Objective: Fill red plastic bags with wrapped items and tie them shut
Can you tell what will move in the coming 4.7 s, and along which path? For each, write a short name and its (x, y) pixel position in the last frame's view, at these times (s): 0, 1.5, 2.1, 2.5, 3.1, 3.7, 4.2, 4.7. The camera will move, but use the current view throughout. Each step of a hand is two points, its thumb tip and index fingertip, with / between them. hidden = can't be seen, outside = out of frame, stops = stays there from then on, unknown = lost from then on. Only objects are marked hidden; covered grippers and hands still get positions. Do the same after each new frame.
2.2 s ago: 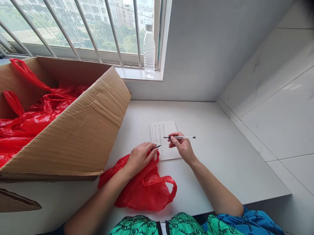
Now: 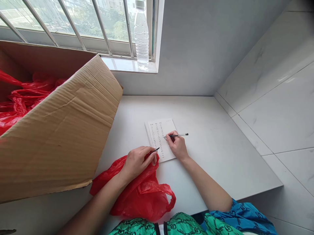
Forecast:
red plastic bag: (141, 192) (141, 194) (141, 197) (138, 186) (167, 149) (177, 162) (175, 153) (174, 154)
black and clear pen: (176, 135) (173, 150) (199, 130) (216, 142) stops
red patterned wrapped items: hidden hidden hidden (151, 190) (165, 171) (174, 158) (174, 153) (172, 152)
left hand: (155, 153)/(156, 154) (156, 155)/(157, 155) (151, 169)/(152, 160) (121, 157)/(122, 159) unknown
right hand: (167, 136)/(167, 139) (161, 149)/(151, 145) (197, 131)/(202, 140) (168, 191)/(166, 173) (199, 148)/(195, 130) (197, 167)/(189, 157) (192, 158)/(189, 155) (174, 156)/(170, 157)

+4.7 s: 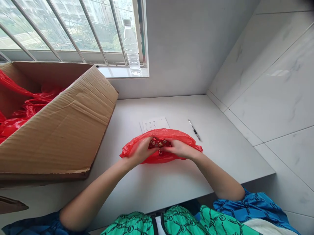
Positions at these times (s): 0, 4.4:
right hand: (161, 148)/(158, 149) (163, 136)/(158, 137)

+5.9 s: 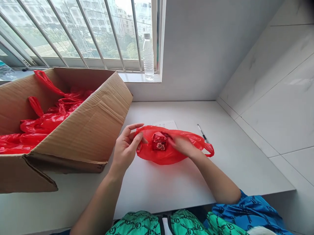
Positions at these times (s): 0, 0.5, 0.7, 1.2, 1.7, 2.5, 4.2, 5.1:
red plastic bag: (164, 146) (165, 145) (169, 147) (167, 166) (171, 159) (163, 146) (172, 132) (164, 140)
red patterned wrapped items: (159, 142) (163, 139) (166, 142) (163, 163) hidden hidden hidden hidden
left hand: (143, 133)/(144, 127) (145, 146)/(137, 125) (141, 154)/(134, 132) unknown
right hand: (169, 135)/(165, 138) (195, 150)/(187, 144) (206, 154)/(211, 148) (269, 170)/(262, 174) (250, 142)/(245, 127) (166, 121)/(157, 116) (207, 137)/(205, 118) (161, 138)/(156, 125)

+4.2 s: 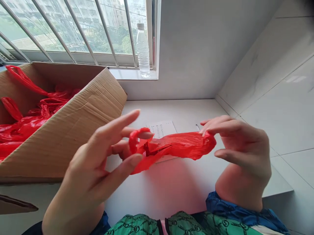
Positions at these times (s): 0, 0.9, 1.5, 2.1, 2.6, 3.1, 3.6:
red plastic bag: (172, 146) (162, 151) (165, 151) (161, 150) (161, 149) (162, 155) (161, 154)
left hand: (141, 158)/(138, 118) (165, 143)/(169, 124) (163, 131)/(167, 119) (157, 122)/(162, 121) (136, 130)/(133, 123) (160, 146)/(162, 134) (159, 148)/(160, 137)
right hand: (213, 152)/(213, 130) (158, 150)/(152, 133) (169, 131)/(160, 120) (171, 134)/(176, 136) (195, 161)/(191, 156) (159, 154)/(160, 132) (159, 152)/(160, 138)

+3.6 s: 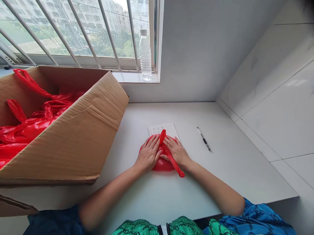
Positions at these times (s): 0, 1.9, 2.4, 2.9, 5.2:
red plastic bag: (162, 157) outside hidden hidden hidden
left hand: (161, 150)/(162, 140) outside unknown

